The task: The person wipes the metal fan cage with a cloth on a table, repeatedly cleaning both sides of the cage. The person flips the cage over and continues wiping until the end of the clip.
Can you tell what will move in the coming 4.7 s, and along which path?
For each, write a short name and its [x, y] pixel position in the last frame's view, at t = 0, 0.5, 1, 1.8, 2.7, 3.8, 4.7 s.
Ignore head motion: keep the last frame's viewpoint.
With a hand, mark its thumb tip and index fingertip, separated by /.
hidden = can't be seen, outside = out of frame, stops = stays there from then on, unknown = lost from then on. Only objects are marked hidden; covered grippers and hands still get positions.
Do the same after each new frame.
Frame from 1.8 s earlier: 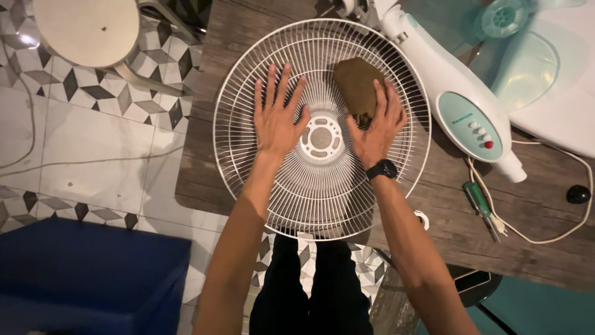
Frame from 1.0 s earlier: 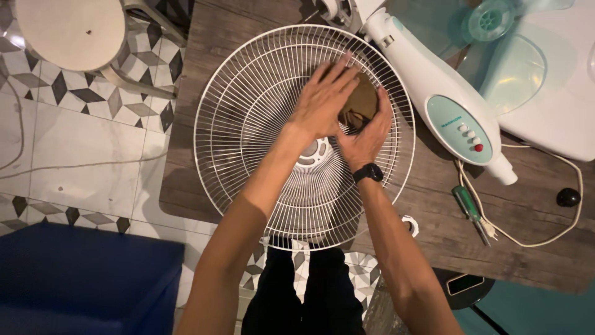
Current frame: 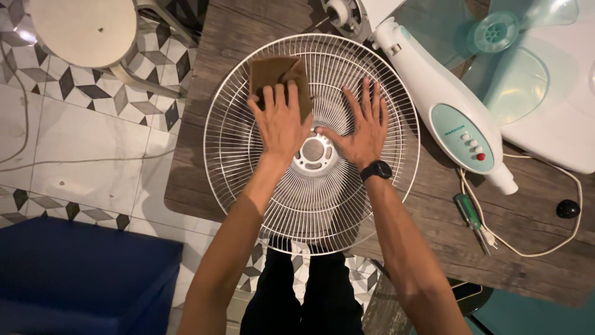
white wire fan cage: [312, 144] [312, 145] [309, 139] [309, 141] [309, 140] [306, 134] [311, 142]
brown cloth: [280, 86] [294, 101] [281, 68] [284, 127] [272, 107] [271, 120] [258, 140]
left hand: [311, 115]/[291, 79] [315, 126]/[309, 88] [301, 94]/[287, 54] [300, 148]/[284, 112] [293, 127]/[270, 92] [291, 137]/[273, 106] [275, 163]/[265, 132]
right hand: [316, 131]/[346, 88] [317, 129]/[348, 86] [315, 126]/[351, 83] [314, 128]/[351, 84] [315, 125]/[353, 85] [320, 118]/[359, 88] [322, 123]/[359, 90]

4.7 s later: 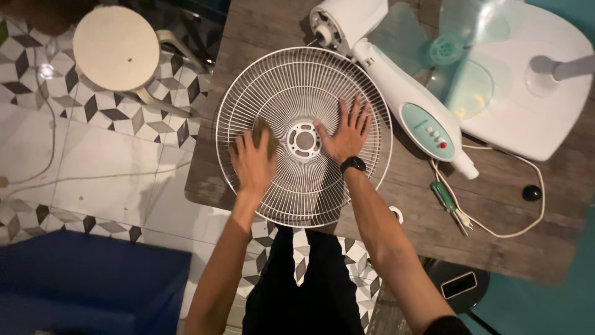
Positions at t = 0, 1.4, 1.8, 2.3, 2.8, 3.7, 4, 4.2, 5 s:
white wire fan cage: [304, 137] [299, 117] [296, 121] stops
brown cloth: [259, 138] [281, 149] [283, 167] [252, 144] [254, 130] [356, 180] [418, 178] [468, 183] [494, 180]
left hand: [274, 158]/[265, 131] [294, 170]/[288, 141] [301, 174]/[283, 160] [269, 156]/[254, 135] [269, 149]/[256, 124] [361, 166]/[360, 147] [396, 194]/[398, 148] [392, 191]/[396, 148] [358, 179]/[349, 151]
right hand: [314, 125]/[344, 97] [303, 151]/[348, 109] [303, 158]/[347, 113] [302, 160]/[350, 119] [299, 160]/[349, 121] [358, 186]/[374, 157] [437, 182]/[449, 173] [489, 184]/[502, 182] [506, 188]/[541, 193]

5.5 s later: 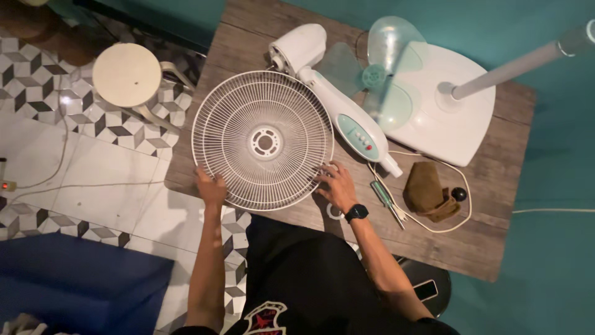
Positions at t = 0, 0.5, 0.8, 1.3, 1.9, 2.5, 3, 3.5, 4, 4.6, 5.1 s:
white wire fan cage: [263, 140] [253, 139] [231, 137] [235, 96] [242, 88] outside outside outside outside outside outside
left hand: [218, 174]/[202, 162] [191, 166]/[187, 146] [157, 129]/[156, 116] [152, 70]/[151, 52] [170, 71]/[157, 50] outside outside outside outside outside outside
right hand: [319, 193]/[315, 179] [309, 185]/[315, 183] [298, 191]/[310, 172] [331, 114]/[337, 114] [309, 123]/[340, 107] [400, 12]/outside outside outside outside outside [320, 78]/[357, 57]

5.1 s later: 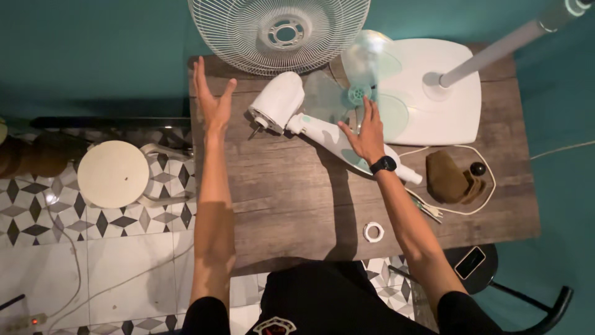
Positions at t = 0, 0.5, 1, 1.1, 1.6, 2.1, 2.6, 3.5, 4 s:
white wire fan cage: [281, 26] [281, 26] [281, 26] [281, 26] [276, 32] [298, 27] [301, 34] [298, 42] [298, 42]
left hand: [237, 82]/[200, 56] [232, 79]/[195, 52] [223, 65]/[184, 46] [217, 53]/[181, 41] [213, 45]/[182, 35] [235, 30]/[203, 12] [233, 29]/[210, 18] [228, 44]/[195, 29] [282, 118]/[280, 113]
right hand: [339, 125]/[368, 95] [341, 155]/[367, 128] [344, 119]/[371, 94] [345, 97]/[372, 74] [345, 38]/[367, 17] [367, 30]/[387, 17] [367, 35]/[385, 28] [368, 51]/[395, 34] [385, 166]/[408, 147]

